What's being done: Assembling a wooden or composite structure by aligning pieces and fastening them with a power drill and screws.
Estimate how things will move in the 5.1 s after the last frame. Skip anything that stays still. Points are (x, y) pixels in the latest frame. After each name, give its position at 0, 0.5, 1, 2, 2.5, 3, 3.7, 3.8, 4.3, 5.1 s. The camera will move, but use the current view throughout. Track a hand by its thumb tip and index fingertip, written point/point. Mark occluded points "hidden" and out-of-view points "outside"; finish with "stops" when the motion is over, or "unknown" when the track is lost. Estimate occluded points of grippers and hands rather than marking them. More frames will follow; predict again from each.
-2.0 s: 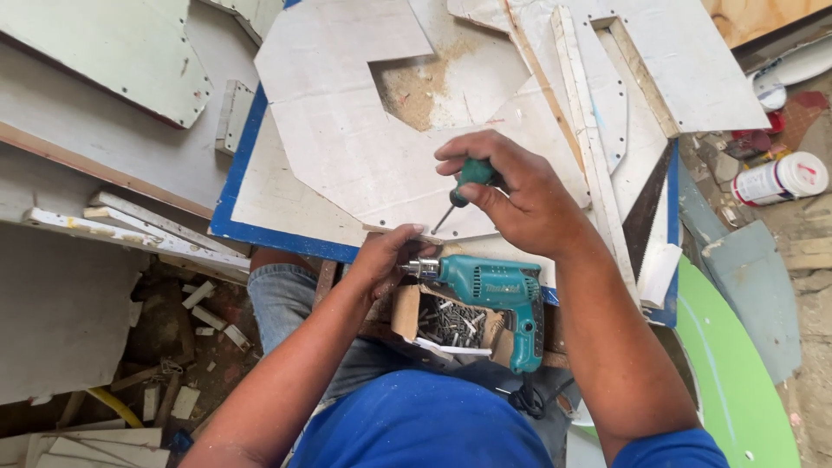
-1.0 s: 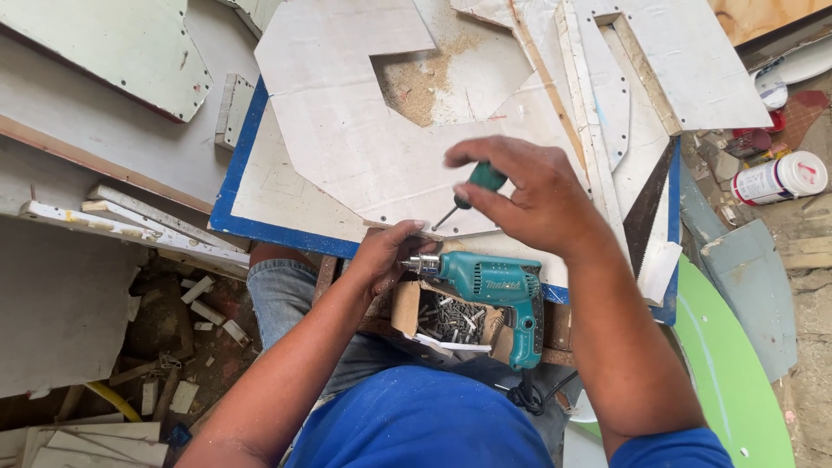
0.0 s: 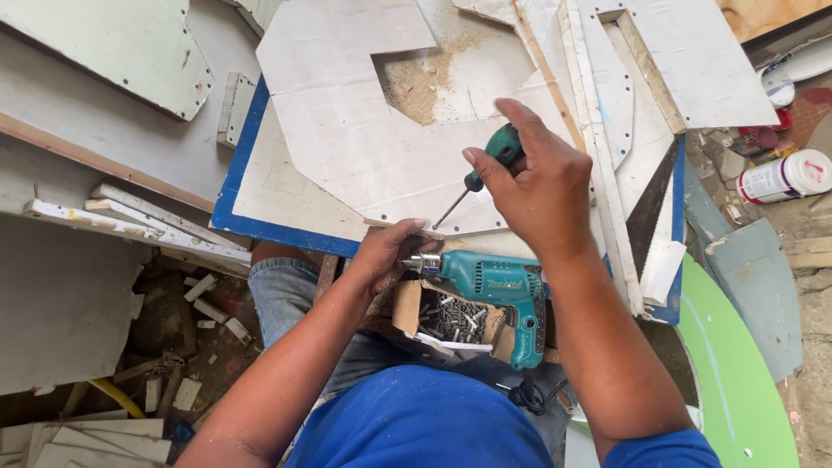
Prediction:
green-handled screwdriver: (481, 174) (477, 201) (474, 186) (503, 191) (478, 194) (476, 178) (443, 204) (452, 193) (449, 191) (468, 186)
left hand: (423, 221)/(420, 226) (425, 221)/(423, 227) (425, 221)/(422, 229) (419, 228)/(408, 246) (436, 228)/(447, 218) (444, 224)/(443, 233) (459, 226)/(461, 214) (462, 222)/(466, 206) (463, 212)/(456, 191) (479, 216)/(452, 190)
right hand: (464, 157)/(491, 110) (498, 157)/(490, 182) (475, 146)/(455, 131) (541, 120)/(524, 142) (486, 136)/(477, 157) (468, 133)/(466, 149) (439, 212)/(420, 170) (452, 205)/(422, 156) (470, 198)/(439, 154) (453, 194)/(469, 149)

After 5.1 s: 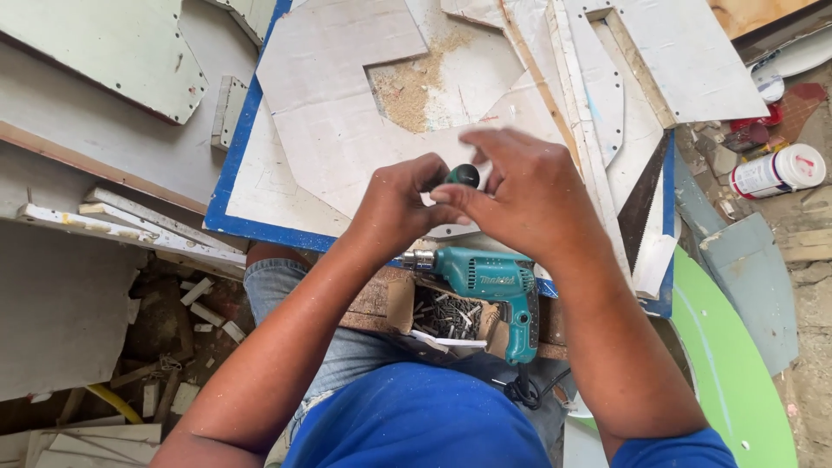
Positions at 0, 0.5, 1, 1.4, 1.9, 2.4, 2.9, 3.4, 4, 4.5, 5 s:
green-handled screwdriver: (456, 182) (452, 183) (457, 187) (459, 187) (459, 183) (459, 180) (455, 181) (448, 180) (464, 175) (465, 178) (474, 189)
left hand: (469, 212)/(441, 187) (471, 208)/(456, 184) (456, 201)/(438, 201) (466, 212)/(454, 205) (467, 214)/(469, 180) (455, 204)/(449, 181) (463, 207)/(466, 177) (455, 210)/(437, 196) (456, 200)/(453, 181) (469, 229)/(460, 180) (427, 233)/(424, 230)
right hand: (441, 190)/(456, 145) (461, 187)/(450, 149) (441, 202)/(448, 127) (438, 199)/(443, 148) (459, 184)/(445, 134) (437, 187)/(450, 138) (450, 186)/(438, 135) (423, 205)/(440, 136) (441, 189)/(444, 121) (442, 186)/(458, 111) (457, 184)/(456, 129)

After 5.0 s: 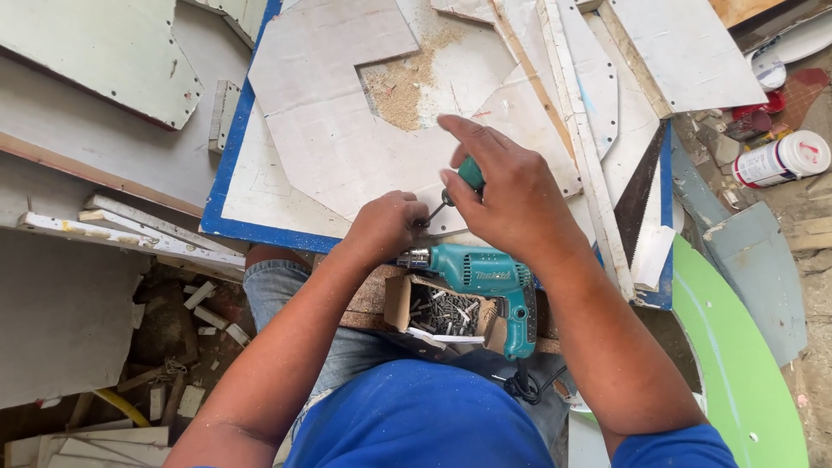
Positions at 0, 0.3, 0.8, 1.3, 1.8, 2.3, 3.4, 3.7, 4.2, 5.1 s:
green-handled screwdriver: (462, 183) (460, 183) (472, 163) (400, 173) (389, 171) (369, 173) (362, 155) hidden hidden hidden
left hand: (422, 230)/(419, 227) (432, 232)/(414, 221) (395, 178)/(383, 191) (396, 206)/(396, 187) (399, 194)/(395, 197) (387, 201)/(382, 205) (380, 184)/(367, 189) (382, 202)/(375, 191) (381, 194)/(373, 191) (380, 195)/(368, 198)
right hand: (445, 179)/(442, 123) (446, 164)/(449, 121) (477, 133)/(490, 98) (380, 164)/(387, 154) (365, 167)/(375, 152) (332, 131)/(325, 122) (332, 100)/(329, 77) (326, 143)/(305, 155) (321, 128)/(301, 119) (336, 129)/(319, 108)

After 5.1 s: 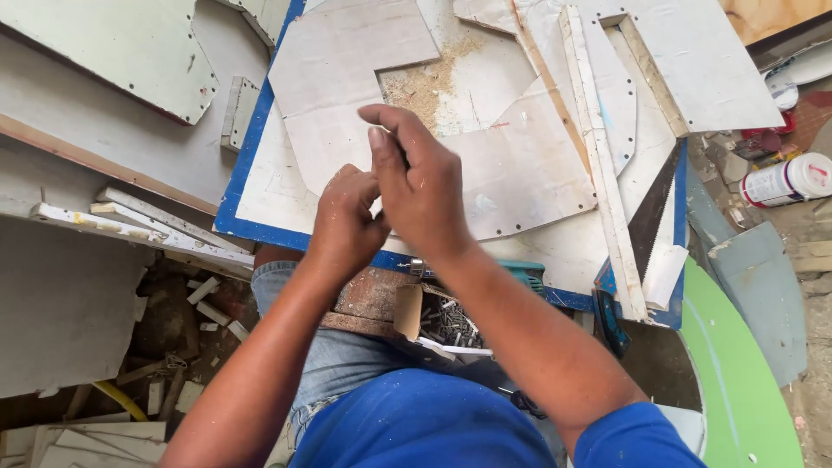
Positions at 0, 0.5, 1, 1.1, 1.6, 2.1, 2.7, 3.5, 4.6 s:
green-handled screwdriver: hidden hidden (385, 198) (391, 197) (393, 157) (405, 168) (372, 184) (407, 198) (394, 174)
left hand: (401, 206)/(390, 209) (403, 197)/(406, 181) (414, 204)/(410, 190) (407, 206)/(398, 199) (411, 189)/(393, 181) (398, 190)/(382, 187) (392, 197)/(376, 195) (436, 222)/(411, 192) (413, 207)/(387, 192)
right hand: (369, 143)/(353, 122) (354, 145)/(352, 135) (351, 146)/(337, 138) (354, 135)/(336, 125) (349, 131)/(373, 114) (386, 172)/(400, 130) (364, 175)/(395, 162) (383, 169)/(415, 142) (377, 187)/(398, 157)

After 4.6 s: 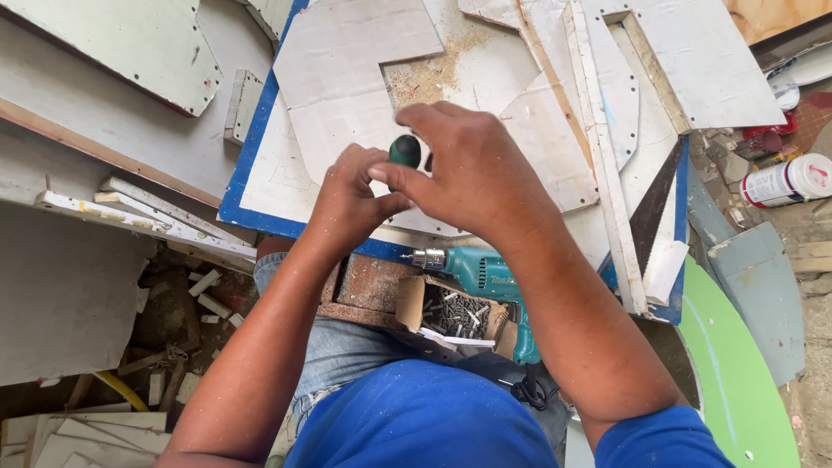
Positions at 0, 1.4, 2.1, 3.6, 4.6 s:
green-handled screwdriver: (402, 162) (416, 158) (425, 178) (538, 187) (581, 234)
left hand: (419, 197)/(394, 181) (416, 190)/(412, 172) (398, 218)/(401, 199) (400, 214)/(388, 215) (370, 210)/(375, 217)
right hand: (385, 174)/(406, 144) (390, 166)/(396, 92) (412, 165)/(401, 111) (539, 206)/(551, 187) (528, 232)/(536, 206)

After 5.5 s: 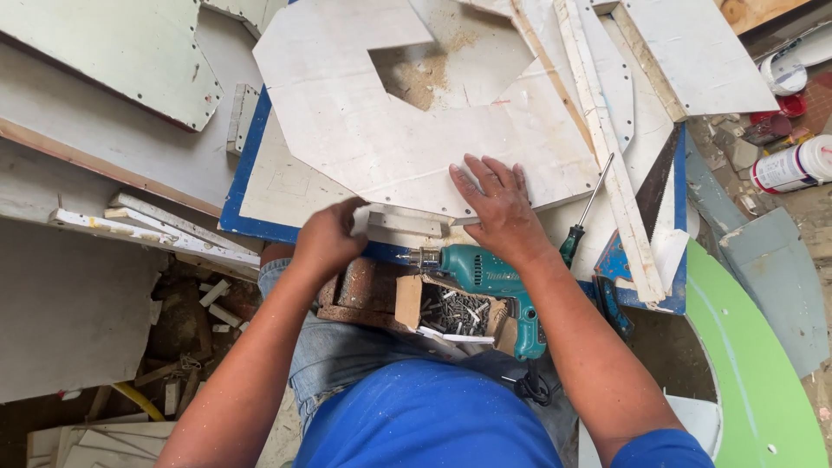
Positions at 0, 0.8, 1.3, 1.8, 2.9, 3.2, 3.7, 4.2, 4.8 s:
short white wooden strip: (400, 224) (381, 213) (395, 230) stops
left hand: (360, 236)/(366, 204) (365, 210)/(352, 226) (368, 235)/(364, 215) (374, 234)/(359, 220) (370, 235)/(359, 218) (367, 233)/(356, 215) (369, 234)/(355, 218) stops
right hand: (471, 216)/(449, 173) (467, 216)/(446, 172) (467, 220)/(444, 178) (460, 226)/(441, 184) (466, 233)/(442, 187) (467, 234)/(441, 187) (458, 235)/(440, 191) (449, 233)/(439, 198) (448, 232)/(439, 198)

